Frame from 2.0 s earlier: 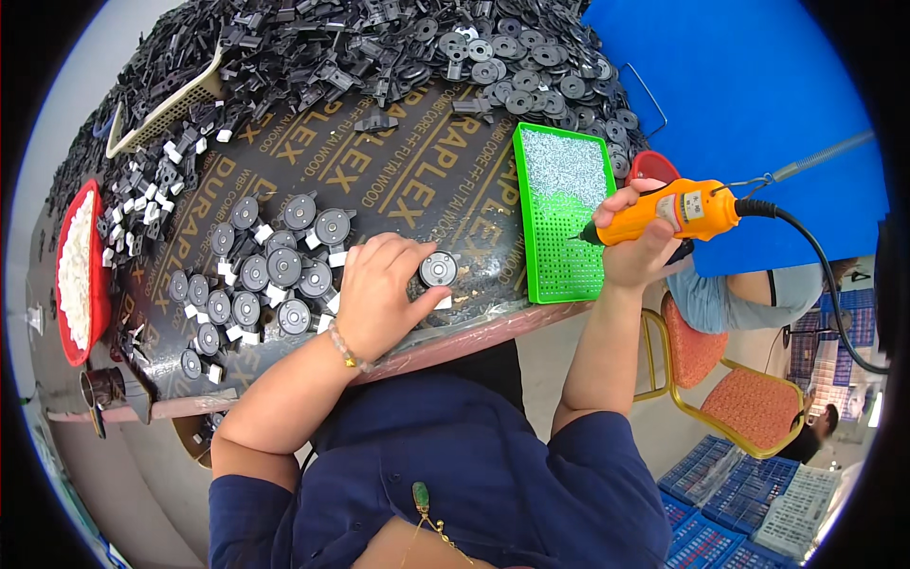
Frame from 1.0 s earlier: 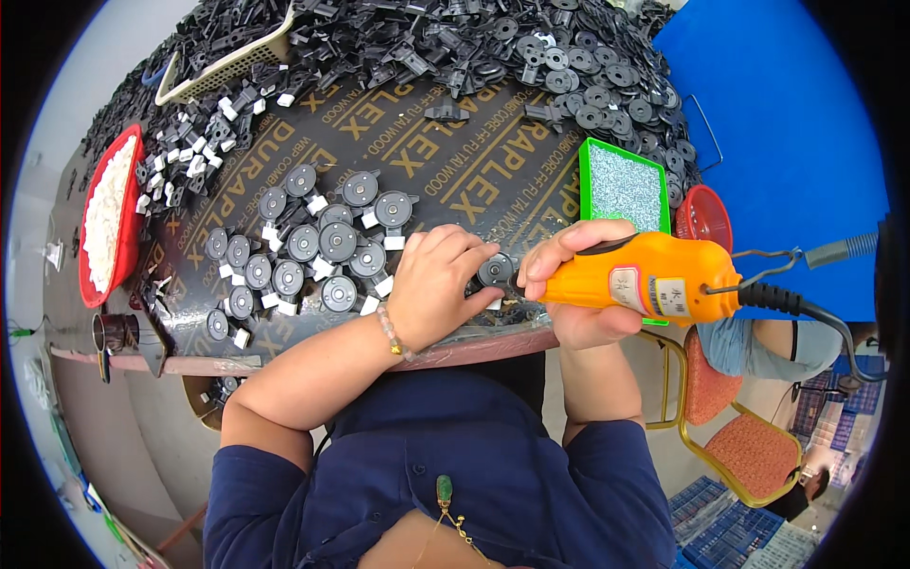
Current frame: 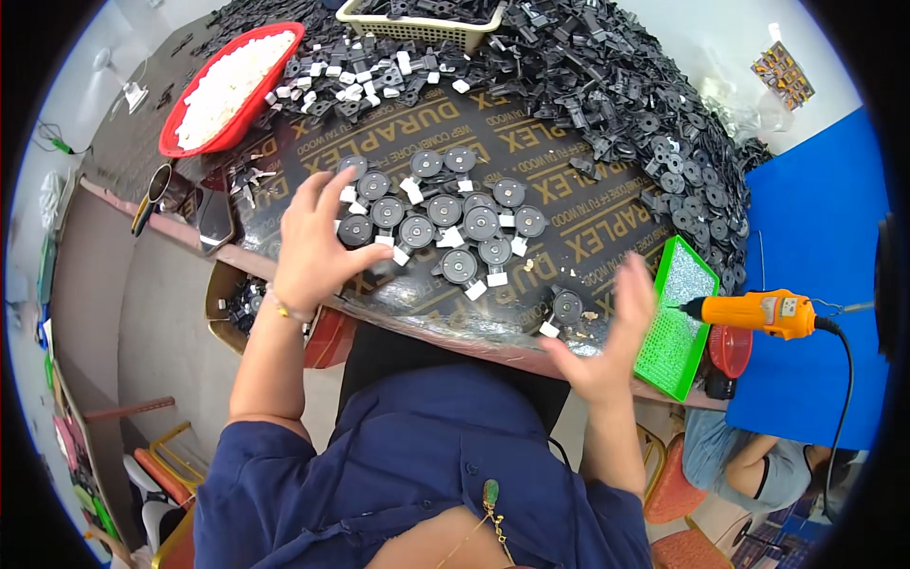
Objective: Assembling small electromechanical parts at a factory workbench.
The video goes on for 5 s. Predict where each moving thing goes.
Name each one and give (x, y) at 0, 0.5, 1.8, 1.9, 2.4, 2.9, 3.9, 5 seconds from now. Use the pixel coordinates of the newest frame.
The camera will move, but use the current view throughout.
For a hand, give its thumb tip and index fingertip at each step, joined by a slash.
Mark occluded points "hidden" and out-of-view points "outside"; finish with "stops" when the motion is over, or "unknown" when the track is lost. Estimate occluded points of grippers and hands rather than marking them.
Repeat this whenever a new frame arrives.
bunch of black disc assemblies: (434, 239) (416, 243) (263, 318) (266, 330) hidden hidden hidden hidden
bunch of black disc assemblies: (462, 178) (462, 178) (462, 178) (462, 178) (462, 178) (417, 162) (381, 192) (336, 190)
left hand: (396, 260)/(360, 171) (409, 273)/(407, 194) (272, 309)/(254, 302) (278, 296)/(257, 293) (344, 270)/(325, 250) (311, 264)/(285, 253) (357, 242)/(363, 150) (340, 243)/(317, 147)
right hand: (548, 342)/(635, 275) (439, 289)/(449, 196) (284, 350)/(272, 318) (289, 356)/(280, 332) (524, 172)/(553, 131) (429, 202)/(425, 133) (385, 252)/(383, 151) (319, 220)/(320, 154)

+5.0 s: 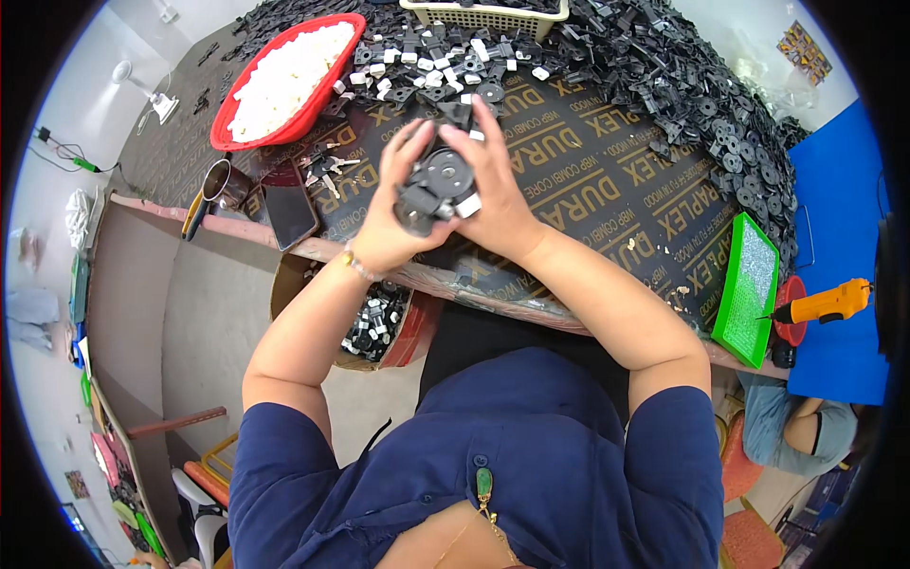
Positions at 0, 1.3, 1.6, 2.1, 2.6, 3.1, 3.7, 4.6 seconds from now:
black disc assembly with white tip: hidden (472, 154) (367, 236) hidden hidden hidden hidden hidden
black disc assembly with white tip: (489, 94) (489, 94) (489, 94) (489, 94) (484, 120) hidden hidden hidden
left hand: (459, 226)/(427, 126) (281, 286)/(234, 274) (239, 291)/(198, 277) (349, 189)/(332, 145) (479, 135)/(495, 115) (342, 348)/(342, 317) (412, 96)/(374, 64) (539, 169)/(542, 167)
right hand: (429, 204)/(443, 130) (471, 189)/(473, 170) (406, 273)/(403, 265) (457, 243)/(450, 223) (613, 204)/(615, 185) (512, 83)/(517, 41) (503, 92)/(491, 76) (645, 162)/(649, 152)

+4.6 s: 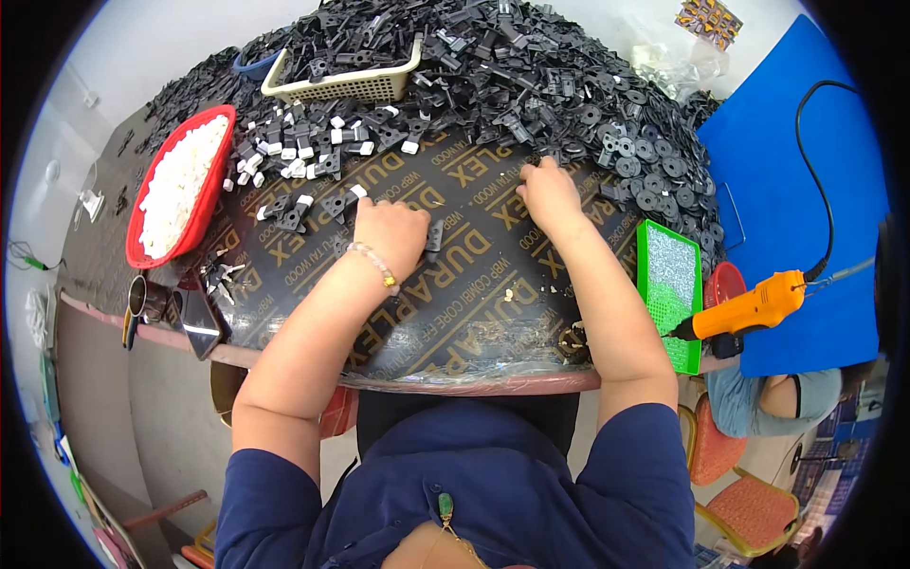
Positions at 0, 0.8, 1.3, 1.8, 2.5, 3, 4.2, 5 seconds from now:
black bracket with white tip: (431, 235) (441, 185) (452, 198) (448, 201) (443, 197) (443, 197) (431, 202) (435, 203)
left hand: (401, 238)/(407, 233) (452, 211)/(440, 173) (449, 200)/(453, 178) (443, 200)/(447, 180) (441, 199)/(440, 177) (442, 202)/(438, 179) (430, 204)/(430, 187) (432, 205)/(430, 188)
right hand: (522, 192)/(526, 181) (356, 133)/(345, 99) (642, 186)/(642, 157) (608, 210)/(588, 184) (547, 217)/(537, 192) (625, 254)/(614, 227) (695, 293)/(696, 276) (706, 285)/(707, 285)

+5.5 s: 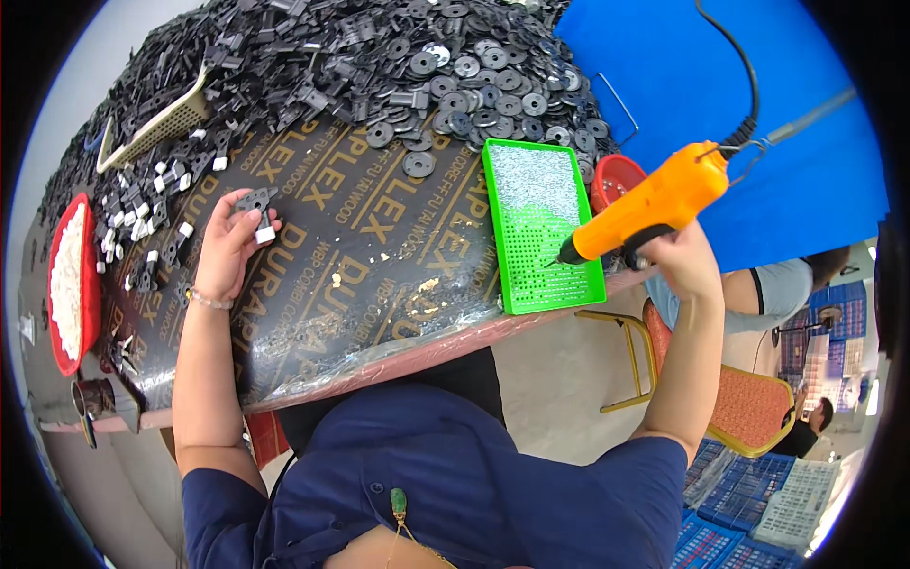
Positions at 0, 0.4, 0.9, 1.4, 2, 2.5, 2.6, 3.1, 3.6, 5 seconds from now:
black bracket with white tip: (259, 208) (261, 207) (263, 208) (298, 239) (286, 244) (286, 244) (286, 244) (286, 244) (287, 243) (272, 234)
green screw tray: (543, 225) (543, 225) (543, 225) (552, 212) (552, 211) (546, 230) (547, 227) (553, 210) (544, 208) (499, 226)
handful of small metal bushings: hidden (499, 306) (414, 293) stops
left hand: (254, 211)/(253, 193) (262, 211)/(258, 193) (264, 210)/(261, 192) (305, 250)/(297, 208) (539, 314)/(543, 263) (414, 321)/(426, 273) (363, 277)/(374, 233) (270, 221)/(267, 200) (307, 248)/(291, 208) (268, 227)/(291, 197)
right hand: (634, 245)/(633, 220) (482, 323)/(482, 318) (460, 277)/(459, 267) (552, 285)/(561, 270) (557, 281)/(563, 268) (533, 290)/(539, 275) (508, 273)/(503, 251) (499, 224)/(495, 211) (505, 212)/(499, 205) (323, 186)/(326, 179)

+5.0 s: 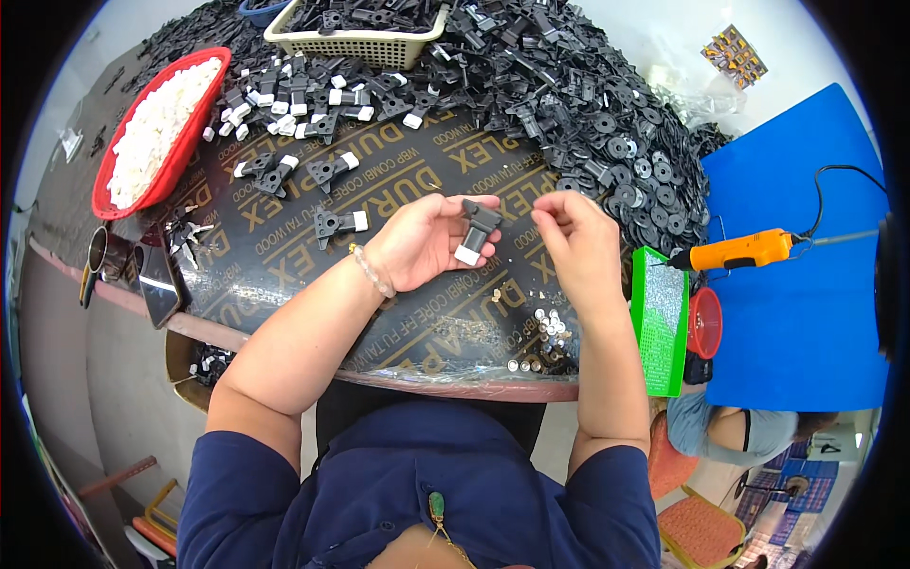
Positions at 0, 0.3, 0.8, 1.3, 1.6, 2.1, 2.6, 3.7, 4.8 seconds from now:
black bracket with white tip: (478, 228) (489, 229) (481, 230) (475, 220) (460, 213) (463, 214) (474, 236) (492, 179) (487, 183)
black bracket with white tip: (330, 171) (330, 171) (330, 171) (330, 171) (330, 171) (330, 171) (330, 171) hidden (471, 206)
black plastic disc: hidden hidden (588, 229) (589, 229) (532, 227) (526, 216) (481, 226) (496, 171) (489, 174)
left hand: (466, 217)/(491, 201) (477, 228)/(497, 203) (482, 245)/(494, 216) (472, 235)/(481, 203) (464, 214)/(471, 195) (460, 208)/(470, 193) (465, 211)/(484, 204) (352, 169)/(355, 136) (457, 205)/(471, 196)
right hand: (538, 214)/(543, 209) (536, 203)/(538, 197) (502, 232)/(500, 223) (585, 233)/(597, 225) (534, 250)/(544, 224) (522, 235)/(530, 196) (488, 252)/(483, 200) (498, 185)/(496, 141) (540, 312)/(542, 305)

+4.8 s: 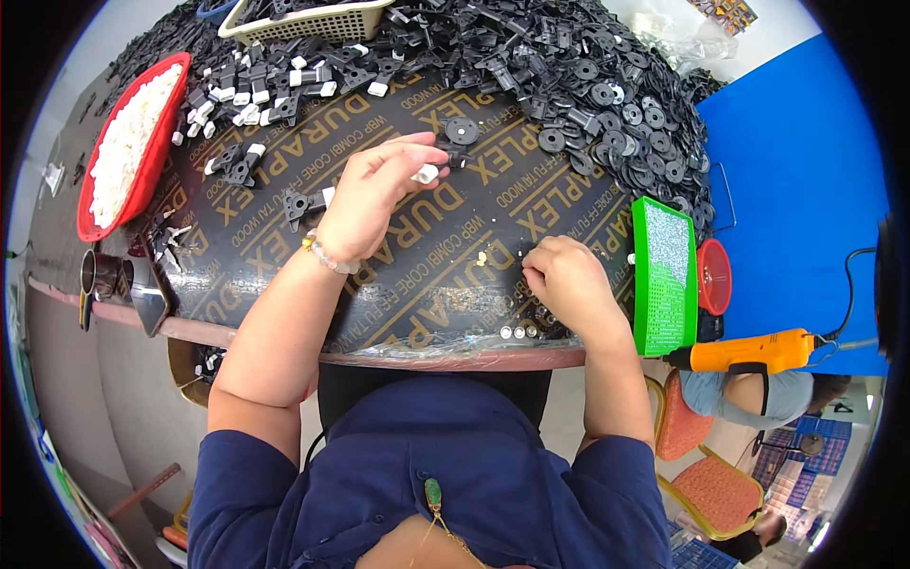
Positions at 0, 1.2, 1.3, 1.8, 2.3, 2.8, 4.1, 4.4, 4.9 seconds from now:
black bracket with white tip: (431, 165) (482, 226) (482, 229) (469, 215) (449, 198) (444, 184) (462, 158) (504, 144) (517, 157)
black plastic disc: hidden hidden hidden hidden (547, 134) (555, 132) (464, 145) (510, 134) (521, 146)
left hand: (422, 166)/(437, 156) (481, 242)/(489, 203) (481, 240)/(488, 203) (473, 219)/(476, 194) (457, 193)/(459, 176) (433, 170)/(449, 162) (423, 164)/(436, 145) (434, 166)/(449, 158) (550, 267)/(604, 323)
right hand: (530, 272)/(531, 264) (522, 226)/(525, 225) (498, 221)/(499, 224) (513, 163)/(512, 154) (542, 146)/(550, 127) (560, 142)/(554, 125) (468, 166)/(475, 125) (499, 138)/(520, 100) (196, 400)/(186, 350)

